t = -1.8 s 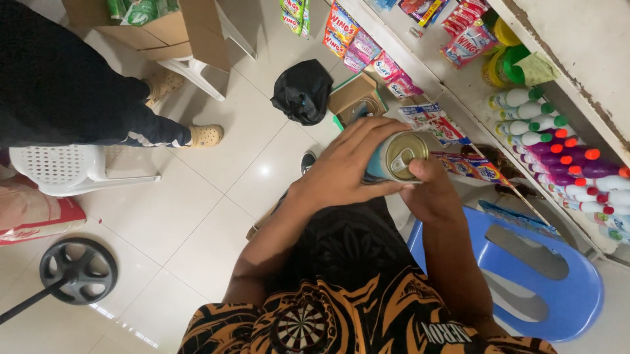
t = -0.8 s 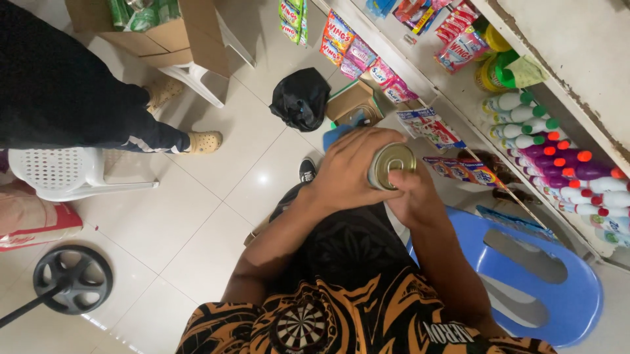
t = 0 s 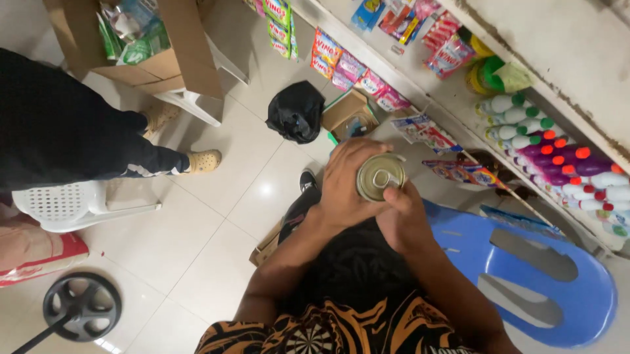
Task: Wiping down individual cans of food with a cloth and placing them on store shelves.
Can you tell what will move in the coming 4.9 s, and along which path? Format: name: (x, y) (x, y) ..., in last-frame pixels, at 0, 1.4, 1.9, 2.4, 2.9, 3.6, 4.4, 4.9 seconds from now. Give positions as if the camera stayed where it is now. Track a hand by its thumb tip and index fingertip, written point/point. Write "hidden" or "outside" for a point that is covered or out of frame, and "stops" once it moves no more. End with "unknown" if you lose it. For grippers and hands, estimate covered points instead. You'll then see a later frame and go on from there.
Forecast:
yellow-labelled food can with pull-tab lid: (380, 177) (394, 172) (396, 172) (430, 204) (436, 194) (457, 194) (464, 198) (447, 191)
grey and blue cloth: (358, 183) (376, 176) (378, 175) (407, 206) (417, 204) (443, 203) (449, 205) (438, 197)
left hand: (403, 197)/(385, 145) (422, 186)/(409, 138) (425, 188)/(417, 140) (443, 236)/(447, 175) (458, 216)/(446, 160) (485, 210)/(477, 161) (494, 215)/(485, 169) (487, 207)/(469, 163)
right hand: (388, 187)/(373, 169) (403, 173)/(387, 146) (402, 176)/(391, 152) (443, 213)/(405, 146) (444, 200)/(417, 141) (459, 192)/(447, 148) (466, 199)/(457, 151) (447, 203)/(430, 174)

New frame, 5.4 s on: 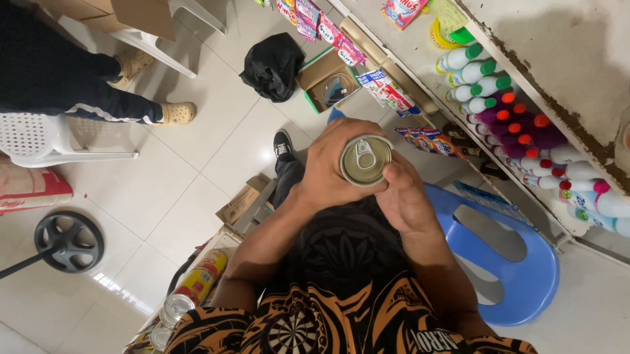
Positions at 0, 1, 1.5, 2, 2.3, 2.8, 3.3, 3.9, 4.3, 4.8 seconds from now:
yellow-labelled food can with pull-tab lid: (365, 160) (347, 156) (349, 162) (352, 158) (354, 160) (359, 167) (363, 158) (364, 171) (366, 163) (362, 165)
grey and blue cloth: (342, 164) (323, 162) (325, 170) (327, 169) (329, 172) (333, 175) (338, 178) (337, 182) (343, 179) (335, 171)
left hand: (398, 180)/(380, 132) (374, 181)/(369, 138) (376, 203)/(375, 138) (382, 186)/(374, 137) (385, 180)/(371, 136) (391, 185)/(379, 143) (385, 188)/(373, 125) (392, 194)/(381, 145) (397, 186)/(392, 144) (389, 181)/(374, 136)
right hand: (388, 163)/(367, 147) (363, 179)/(380, 145) (369, 180)/(382, 158) (380, 169)/(389, 157) (383, 167)/(387, 153) (385, 173)/(394, 157) (392, 160)/(398, 151) (395, 170)/(399, 161) (399, 166)/(403, 159) (402, 155)/(381, 135)

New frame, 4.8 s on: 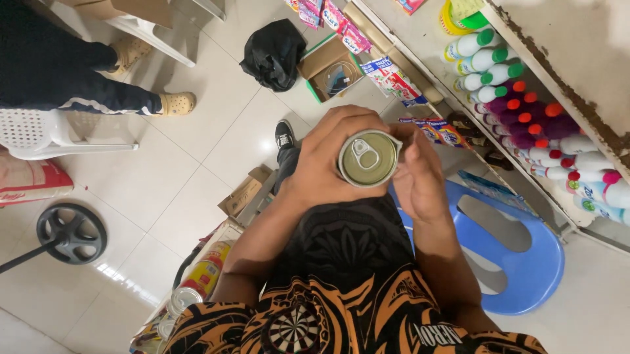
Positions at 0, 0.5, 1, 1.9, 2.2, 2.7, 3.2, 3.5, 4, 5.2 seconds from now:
yellow-labelled food can with pull-tab lid: (368, 159) (381, 165) (360, 150) (364, 176) (368, 181) (366, 179) (369, 172) (370, 146) (367, 172) (380, 172)
grey and blue cloth: (341, 165) (356, 169) (334, 154) (342, 176) (345, 180) (341, 180) (345, 175) (346, 151) (345, 173) (357, 172)
left hand: (396, 176)/(382, 129) (405, 183)/(400, 133) (379, 160)/(370, 114) (377, 189)/(386, 157) (371, 206)/(396, 163) (366, 206)/(390, 165) (377, 197)/(390, 152) (388, 168)/(390, 121) (368, 202)/(388, 158) (387, 203)/(395, 142)
right hand: (409, 148)/(386, 127) (390, 167)/(391, 110) (354, 156)/(372, 93) (354, 188)/(372, 117) (360, 197)/(374, 117) (402, 174)/(366, 111) (372, 166)/(369, 105) (381, 140)/(379, 107) (375, 171)/(373, 115) (375, 180)/(363, 117)

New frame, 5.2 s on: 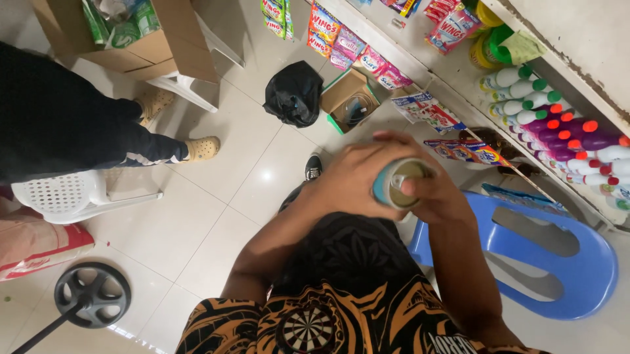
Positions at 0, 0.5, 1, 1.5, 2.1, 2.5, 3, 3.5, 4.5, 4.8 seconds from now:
yellow-labelled food can with pull-tab lid: (404, 183) (397, 171) (405, 161) (402, 200) (399, 185) (409, 162) (402, 172) (411, 179) (401, 215) (416, 171)
grey and blue cloth: (382, 185) (374, 173) (383, 166) (384, 198) (378, 184) (388, 164) (382, 173) (394, 178) (381, 209) (398, 170)
left hand: (414, 211)/(415, 153) (409, 185)/(415, 146) (418, 174)/(418, 133) (394, 223)/(417, 186) (395, 217)/(416, 168) (415, 190)/(423, 137) (411, 197)/(413, 149) (428, 196)/(433, 152) (392, 241)/(420, 197) (428, 186)/(429, 144)
right hand: (400, 191)/(381, 135) (392, 177)/(389, 127) (400, 165)/(406, 119) (394, 204)/(375, 151) (397, 189)/(389, 132) (404, 169)/(413, 125) (392, 182)/(401, 131) (413, 187)/(421, 125) (390, 225)/(380, 146) (407, 183)/(410, 128)

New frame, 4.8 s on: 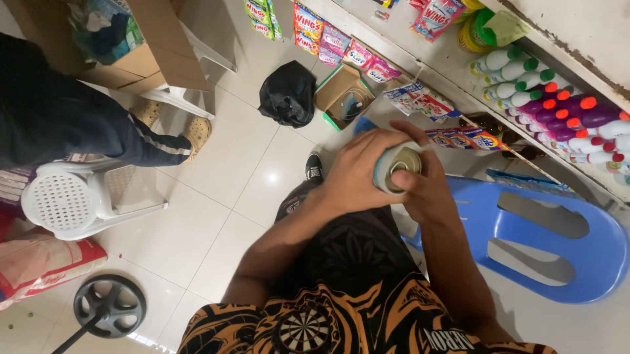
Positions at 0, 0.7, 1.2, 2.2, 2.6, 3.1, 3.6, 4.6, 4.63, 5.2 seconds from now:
yellow-labelled food can with pull-tab lid: (401, 168) (395, 166) (394, 162) (380, 214) (403, 163) (397, 163) (382, 204) (392, 172) (392, 172) (383, 161)
grey and blue cloth: (381, 169) (375, 168) (375, 163) (363, 207) (384, 165) (378, 164) (362, 199) (370, 173) (369, 173) (360, 164)
left hand: (411, 183)/(409, 141) (406, 182)/(403, 140) (405, 191)/(405, 134) (371, 243)/(405, 207) (412, 185)/(414, 135) (412, 176)/(401, 133) (376, 234)/(405, 192) (405, 190)/(404, 142) (405, 190)/(404, 141) (395, 181)/(382, 133)
right hand: (393, 181)/(395, 125) (380, 176)/(393, 129) (399, 161)/(386, 137) (378, 228)/(361, 157) (398, 171)/(396, 139) (391, 166)/(386, 146) (375, 219)/(360, 159) (393, 181)/(389, 149) (399, 182)/(391, 148) (392, 174)/(408, 127)

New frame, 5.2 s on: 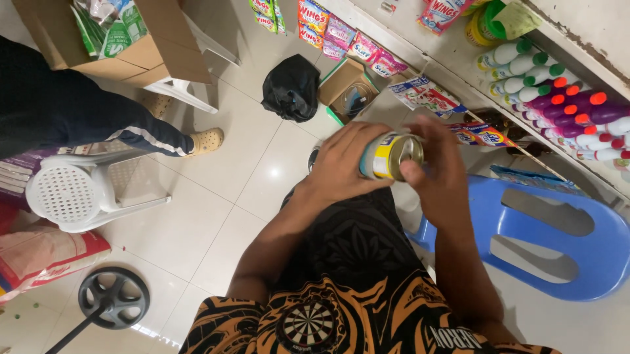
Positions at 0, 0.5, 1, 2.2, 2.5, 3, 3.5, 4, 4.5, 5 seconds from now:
yellow-labelled food can with pull-tab lid: (390, 156) (396, 145) (422, 150) (415, 157) (397, 181) (403, 180) (420, 184) (446, 182) (403, 175) (411, 178)
grey and blue cloth: (366, 159) (376, 147) (364, 155) (362, 167) (357, 168) (371, 152) (381, 157) (373, 151) (367, 195) (386, 196)
left hand: (402, 177)/(390, 127) (403, 160)/(389, 117) (390, 186)/(392, 126) (341, 129)/(400, 99) (331, 117)/(400, 75) (325, 138)/(386, 77) (336, 136)/(402, 80) (352, 133)/(406, 84) (386, 156)/(405, 90) (398, 169)/(401, 97)
right hand: (400, 170)/(416, 121) (380, 163)/(420, 121) (438, 169)/(462, 123) (386, 177)/(458, 134) (370, 198)/(436, 173) (383, 195)/(447, 167) (398, 198)/(455, 168) (407, 191)/(503, 165) (387, 186)/(405, 152) (395, 195)/(405, 155)

